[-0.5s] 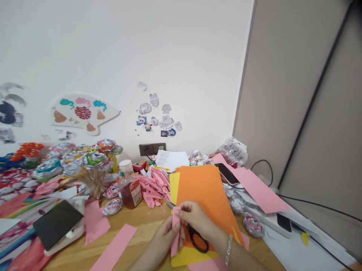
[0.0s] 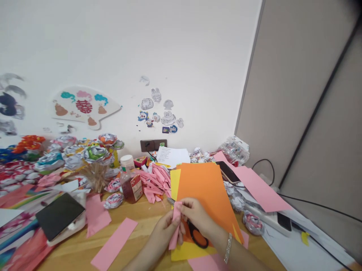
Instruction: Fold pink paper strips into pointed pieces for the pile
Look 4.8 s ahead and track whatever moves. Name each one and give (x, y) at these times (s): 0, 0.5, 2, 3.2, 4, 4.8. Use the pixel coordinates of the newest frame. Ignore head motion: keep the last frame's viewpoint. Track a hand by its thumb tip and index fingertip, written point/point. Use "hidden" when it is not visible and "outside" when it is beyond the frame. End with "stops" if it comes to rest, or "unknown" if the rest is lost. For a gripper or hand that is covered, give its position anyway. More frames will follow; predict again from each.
pink paper strip: (175, 224) (175, 226) (177, 211) (178, 214) (172, 221) (171, 228)
left hand: (182, 214)/(183, 224) (183, 214)/(184, 224) (183, 223)/(178, 227) (184, 227)/(179, 233) (178, 215)/(179, 214) (179, 213)/(173, 224)
right hand: (177, 204)/(179, 214) (177, 204)/(180, 214) (178, 200)/(182, 204) (183, 195)/(189, 206) (179, 202)/(178, 214) (174, 211)/(176, 213)

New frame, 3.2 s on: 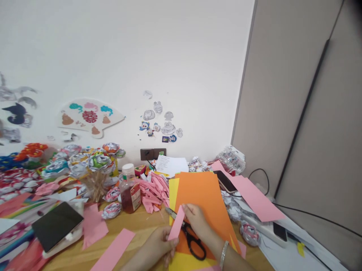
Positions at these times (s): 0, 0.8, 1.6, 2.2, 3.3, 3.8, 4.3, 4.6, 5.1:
pink paper strip: (176, 224) (170, 231) (169, 239) (168, 238) (169, 240) (167, 236) stops
left hand: (183, 236)/(177, 244) (177, 224)/(178, 224) (178, 222)/(171, 234) (174, 219)/(173, 231) (175, 220)/(173, 232) (172, 219)/(169, 231) (171, 218)/(167, 230) unknown
right hand: (182, 204)/(188, 215) (178, 211)/(177, 223) (173, 219)/(175, 222) (173, 218)/(175, 224) (175, 218)/(176, 225) (175, 216)/(179, 226) (175, 219)/(181, 229) stops

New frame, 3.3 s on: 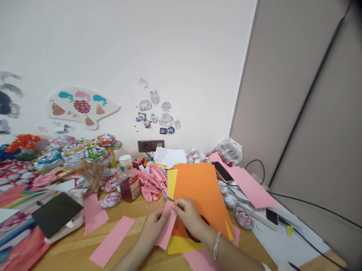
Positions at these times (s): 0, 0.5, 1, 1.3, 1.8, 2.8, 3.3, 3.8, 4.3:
pink paper strip: (167, 226) (166, 223) (165, 222) (165, 222) (166, 223) (165, 225) (171, 232) (168, 226) (168, 227)
right hand: (173, 206)/(174, 213) (173, 205)/(176, 213) (172, 207)/(179, 216) (173, 208)/(179, 215) (172, 209)/(180, 216) (172, 208)/(178, 217) (176, 213)/(182, 218) (173, 212)/(177, 217) (172, 213)/(176, 216)

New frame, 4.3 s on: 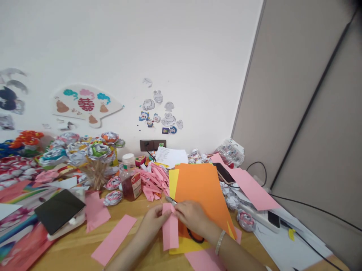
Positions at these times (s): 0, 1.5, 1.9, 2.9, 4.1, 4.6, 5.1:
pink paper strip: (170, 227) (168, 235) (169, 235) (173, 235) (177, 240) (176, 242) (175, 238)
left hand: (174, 210)/(174, 213) (172, 216)/(168, 223) (172, 214)/(168, 223) (175, 211)/(171, 219) (175, 215)/(171, 224) (176, 215)/(169, 223) (173, 212)/(171, 221)
right hand: (174, 212)/(177, 215) (175, 214)/(184, 220) (174, 212)/(181, 219) (178, 216)/(185, 220) (178, 219)/(186, 221) (175, 218)/(186, 221) (175, 219)/(183, 221)

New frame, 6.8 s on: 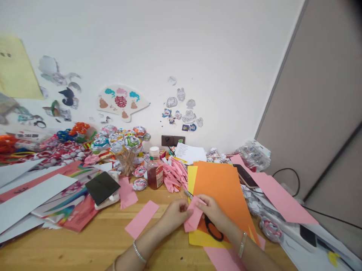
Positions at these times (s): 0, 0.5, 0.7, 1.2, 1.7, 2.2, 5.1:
left hand: (192, 209)/(186, 214) (190, 208)/(193, 202) (190, 208)/(192, 206) (192, 200)/(194, 203) (192, 201)/(193, 207) (193, 201)/(192, 210) (192, 206)/(190, 213)

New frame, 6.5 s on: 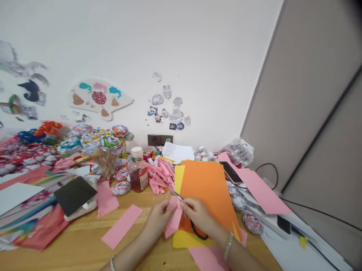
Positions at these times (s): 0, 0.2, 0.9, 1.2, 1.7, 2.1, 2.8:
pink paper strip: (174, 217) (174, 218) (179, 225) (183, 226) stops
left hand: (177, 204)/(174, 213) (177, 202)/(173, 214) (178, 203)/(180, 214) (181, 207)/(182, 215) (178, 205)/(184, 213) (181, 206)/(183, 216) (180, 208)/(178, 218)

